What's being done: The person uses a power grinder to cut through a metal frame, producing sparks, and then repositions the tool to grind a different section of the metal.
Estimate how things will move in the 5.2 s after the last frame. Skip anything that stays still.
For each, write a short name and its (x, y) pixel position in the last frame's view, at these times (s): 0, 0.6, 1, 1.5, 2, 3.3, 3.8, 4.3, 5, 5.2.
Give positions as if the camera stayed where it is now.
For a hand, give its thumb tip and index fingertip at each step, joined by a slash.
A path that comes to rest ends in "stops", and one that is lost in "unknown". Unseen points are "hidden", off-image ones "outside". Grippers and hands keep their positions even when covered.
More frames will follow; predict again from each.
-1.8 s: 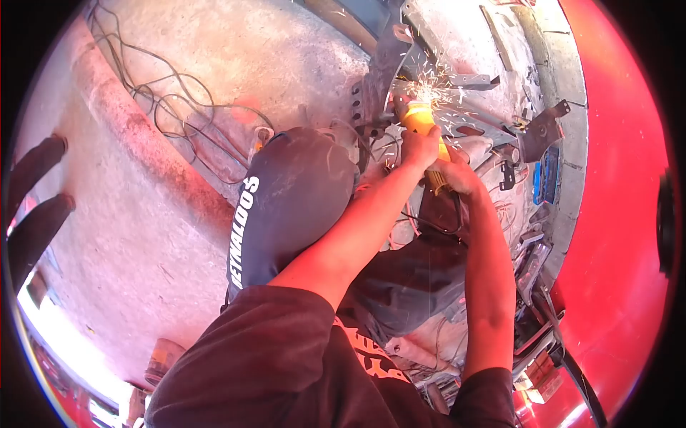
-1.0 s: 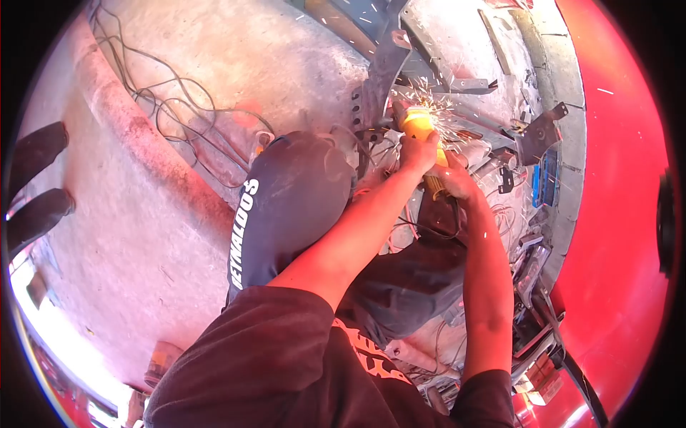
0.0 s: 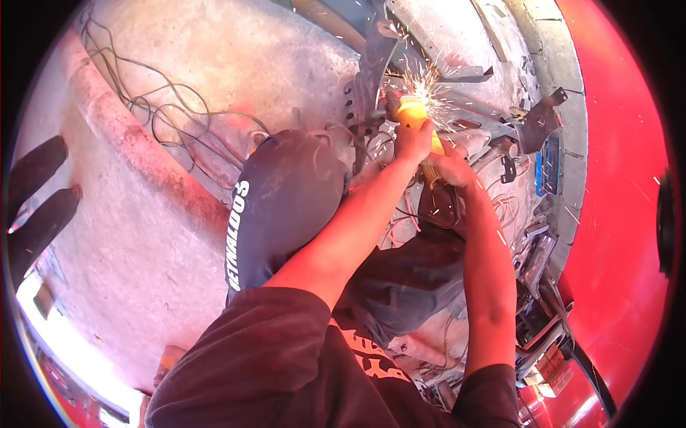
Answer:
yellow angle grinder: (415, 118) (414, 117) (415, 113) (415, 114) (413, 112) (411, 102) (409, 96) stops
left hand: (430, 122)/(401, 132) (431, 119)/(400, 130) (432, 115)/(403, 127) (431, 117)/(401, 128) (431, 116)/(399, 127) (427, 103)/(402, 116) (421, 98)/(416, 108) (416, 89)/(418, 98) (421, 93)/(406, 107) (426, 92)/(407, 107)
right hand: (418, 159)/(418, 144) (419, 155)/(420, 138) (421, 149)/(422, 137) (420, 151)/(418, 139) (419, 148)/(421, 137) (420, 138)/(422, 129) (418, 128)/(416, 122) (420, 136)/(426, 104) (420, 140)/(431, 95) (423, 139)/(434, 94)

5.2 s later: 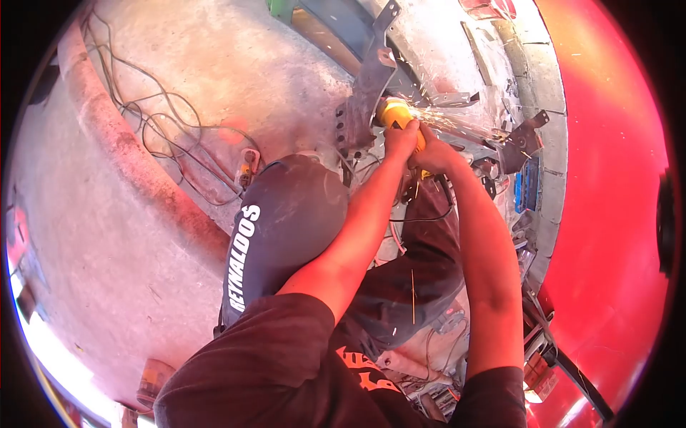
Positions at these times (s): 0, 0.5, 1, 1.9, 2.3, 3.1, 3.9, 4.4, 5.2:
yellow angle grinder: (400, 118) (400, 118) (409, 138) (407, 137) (408, 136) (404, 129) (406, 132) (402, 125) (404, 124)
left hand: (415, 118)/(395, 131) (415, 119)/(394, 132) (425, 139)/(405, 152) (421, 136)/(410, 149) (423, 135)/(411, 150) (420, 129)/(404, 140) (420, 131)/(404, 145) (421, 127)/(397, 138) (422, 126)/(395, 137)
right hand: (412, 164)/(424, 121) (412, 164)/(423, 120) (421, 186)/(432, 140) (430, 186)/(433, 137) (430, 186)/(434, 136) (422, 175)/(429, 130) (424, 181)/(428, 134) (420, 174)/(424, 128) (419, 171)/(426, 125)

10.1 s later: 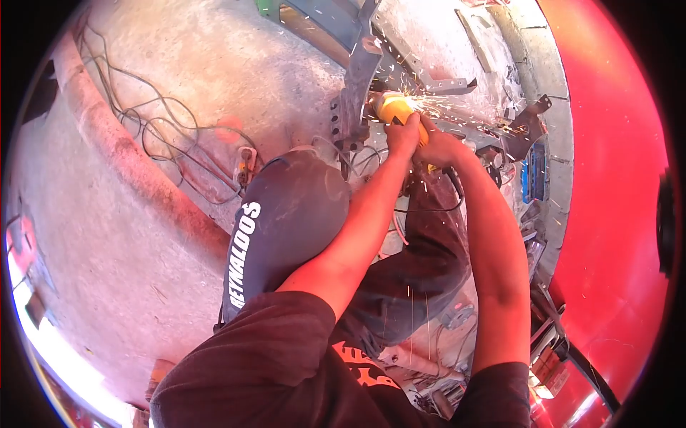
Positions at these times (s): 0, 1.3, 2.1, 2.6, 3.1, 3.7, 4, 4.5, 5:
left hand: (416, 113)/(394, 127) (413, 115)/(400, 128) (410, 114)/(397, 129) (411, 113)/(397, 129) (411, 113)/(392, 128) (405, 112)/(396, 121) (410, 115)/(386, 127) (419, 132)/(391, 136) (414, 130)/(383, 129)
right hand: (418, 162)/(425, 115) (416, 165)/(423, 117) (413, 160)/(419, 113) (413, 162)/(420, 113) (412, 161)/(420, 113) (408, 155)/(418, 110) (407, 159)/(420, 117) (408, 169)/(428, 137) (398, 165)/(419, 134)

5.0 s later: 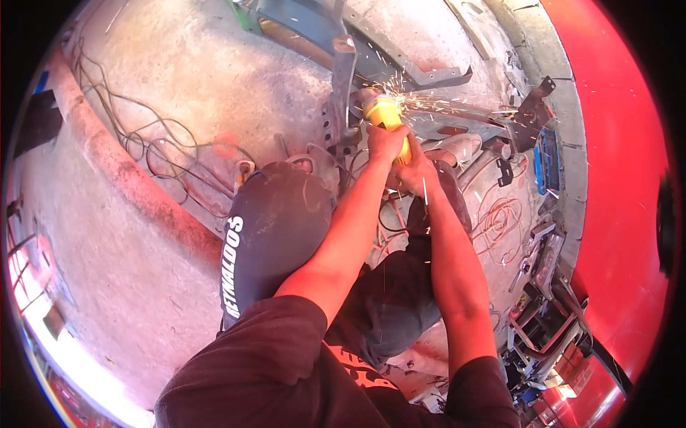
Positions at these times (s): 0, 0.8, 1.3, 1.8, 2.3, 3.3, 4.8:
left hand: (406, 127)/(376, 130) (407, 127)/(375, 131) (406, 127)/(372, 130) (407, 126)/(374, 127) (404, 126)/(379, 130) (411, 122)/(389, 126) (403, 117)/(376, 125)

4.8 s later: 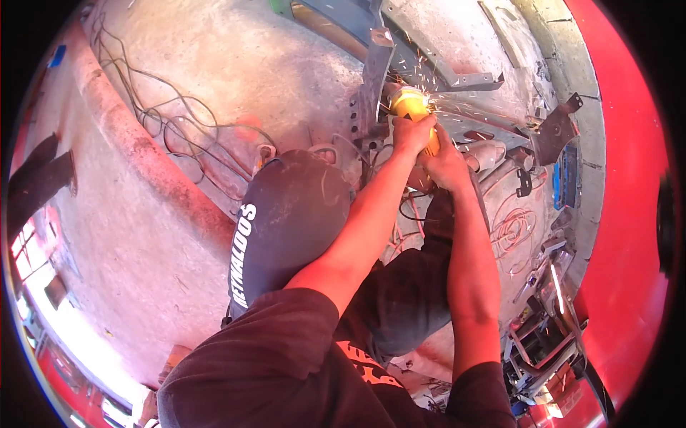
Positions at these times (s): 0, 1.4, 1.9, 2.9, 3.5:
left hand: (433, 118)/(404, 122) (437, 117)/(407, 123) (433, 111)/(412, 117) (433, 110)/(419, 117) (437, 113)/(406, 118)

